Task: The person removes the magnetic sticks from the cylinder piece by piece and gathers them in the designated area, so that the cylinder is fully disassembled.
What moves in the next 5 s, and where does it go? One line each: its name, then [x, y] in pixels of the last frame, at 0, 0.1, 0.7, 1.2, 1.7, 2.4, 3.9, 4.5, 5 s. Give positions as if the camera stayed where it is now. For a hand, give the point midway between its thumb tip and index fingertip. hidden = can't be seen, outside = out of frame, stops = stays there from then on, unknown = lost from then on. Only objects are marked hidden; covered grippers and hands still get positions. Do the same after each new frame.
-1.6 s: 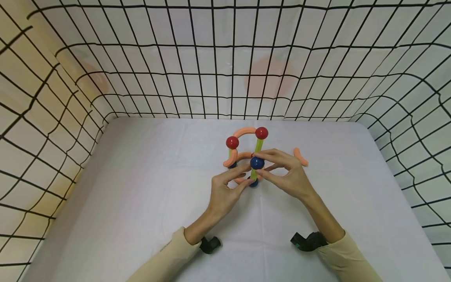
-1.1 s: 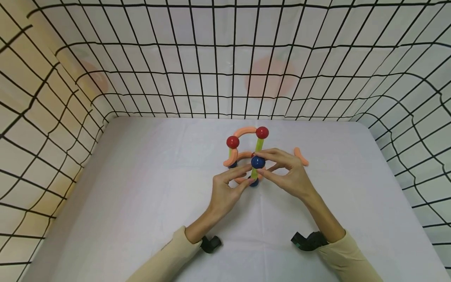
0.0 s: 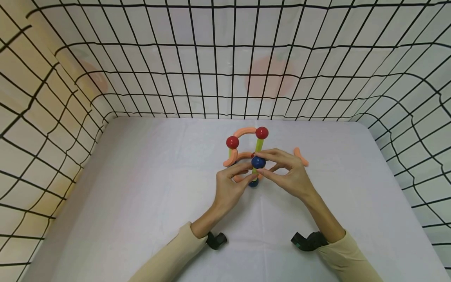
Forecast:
blue magnetic ball: [259, 162] [259, 162] [259, 162] [259, 162] [259, 162] [260, 162] [272, 149] [288, 145] [278, 143]
right hand: [261, 164] [261, 164] [262, 164] [263, 164] [263, 164] [264, 165] [277, 151] [291, 146] [282, 143]

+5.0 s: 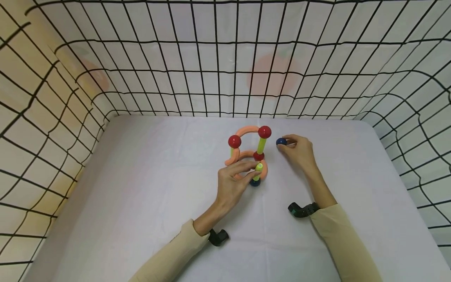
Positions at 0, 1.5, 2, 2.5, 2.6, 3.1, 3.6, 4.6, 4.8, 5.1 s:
blue magnetic ball: [281, 142] [276, 121] stops
straight green magnetic stick: [258, 172] [259, 172] [259, 172] [259, 172] [259, 172] [260, 171] [265, 174] stops
left hand: [263, 168] [263, 167] [263, 168] [263, 167] [263, 168] [263, 172] [260, 178] stops
right hand: [284, 142] [279, 122] [290, 118] [267, 154] [263, 164] [264, 171] [270, 174] stops

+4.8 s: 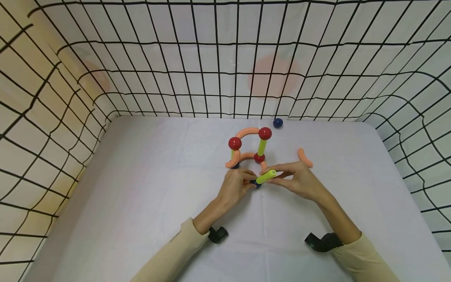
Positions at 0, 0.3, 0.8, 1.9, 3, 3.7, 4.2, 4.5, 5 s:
straight green magnetic stick: [266, 177] [268, 176] [284, 165] [334, 156] stops
left hand: [260, 182] [260, 182] [259, 182] [259, 181] [260, 182] [256, 182] [227, 182] [228, 169] [234, 165]
right hand: [271, 177] [271, 177] [285, 161] [333, 155] [323, 146] [264, 173] [257, 181] [256, 182] [260, 180]

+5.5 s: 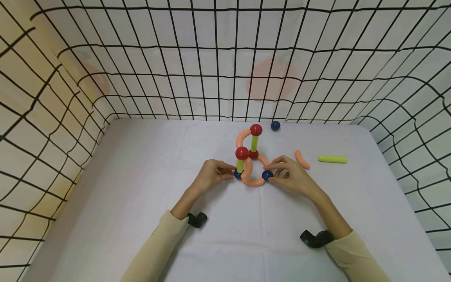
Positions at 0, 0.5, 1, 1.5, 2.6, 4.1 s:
curved orange magnetic stick: [248, 169] [248, 169] [248, 169] [256, 176] [275, 158] [291, 160]
red magnetic ball: [242, 153] [242, 153] [242, 153] [246, 164] stops
left hand: [238, 173] [240, 179] [233, 161] [253, 163] stops
right hand: [270, 175] [272, 172] [269, 162] [258, 167] [277, 158] [293, 161]

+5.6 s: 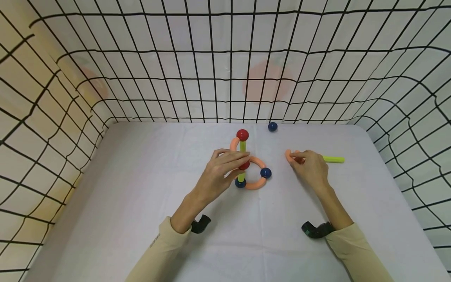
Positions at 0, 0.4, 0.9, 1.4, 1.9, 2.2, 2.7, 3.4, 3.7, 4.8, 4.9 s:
left hand: [250, 164] [250, 164] [246, 163] [226, 162] [237, 168] [238, 170] [240, 173] [244, 182] [245, 177] [247, 181] [247, 182]
right hand: [294, 158] [281, 158] [254, 171] [246, 180] [245, 183] [244, 183] [248, 184] [259, 183] [260, 183] stops

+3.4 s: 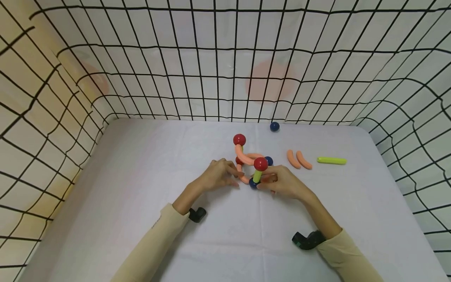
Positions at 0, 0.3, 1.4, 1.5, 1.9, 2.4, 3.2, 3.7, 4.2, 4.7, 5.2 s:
red magnetic ball: [261, 164] [261, 164] [261, 164] [261, 164] [261, 164] [269, 160] stops
left hand: [245, 182] [245, 176] [247, 181] [247, 182] [246, 177] [255, 165] [251, 163] [256, 165] [255, 164] [254, 162] [252, 161]
right hand: [259, 183] [261, 183] [263, 184] [264, 184] [272, 165] [267, 163] stops

